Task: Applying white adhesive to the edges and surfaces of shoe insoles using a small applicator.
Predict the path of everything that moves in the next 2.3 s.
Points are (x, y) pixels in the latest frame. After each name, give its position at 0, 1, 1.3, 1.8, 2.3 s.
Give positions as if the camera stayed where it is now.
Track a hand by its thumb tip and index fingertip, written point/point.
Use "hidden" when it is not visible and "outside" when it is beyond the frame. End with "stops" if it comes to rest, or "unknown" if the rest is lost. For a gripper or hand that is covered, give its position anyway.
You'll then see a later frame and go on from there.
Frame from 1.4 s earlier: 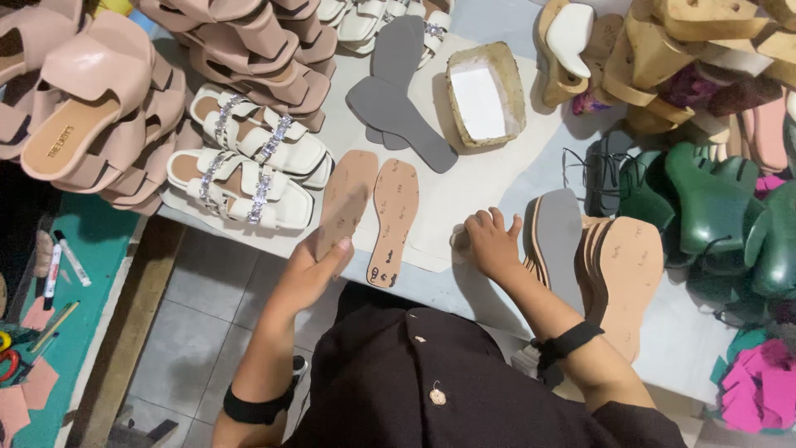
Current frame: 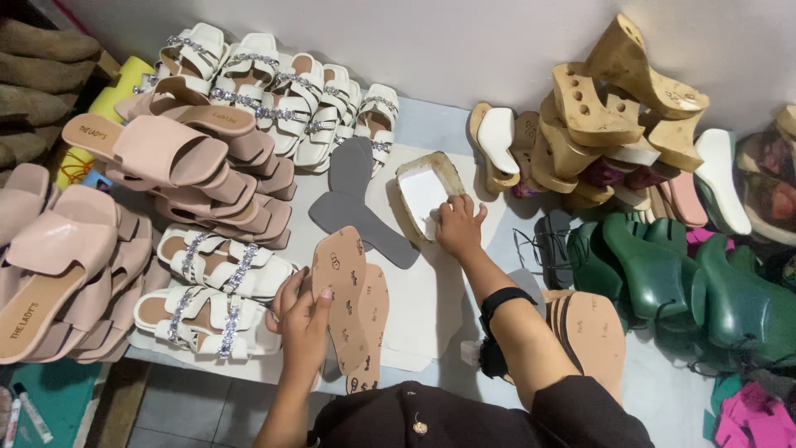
tan insole with black printed logos: (345, 296) (373, 302) (396, 319) (404, 331) (396, 329)
small round glue applicator: hidden (435, 208) (459, 277) (458, 281) (449, 282)
left hand: (329, 295)/(332, 291) (361, 285)/(361, 286) (385, 303)/(385, 302) (397, 327)/(393, 325) (388, 327)/(380, 326)
right hand: (443, 218)/(443, 209) (436, 219)/(444, 212) (468, 287)/(473, 279) (472, 283)/(464, 280) (467, 278)/(450, 279)

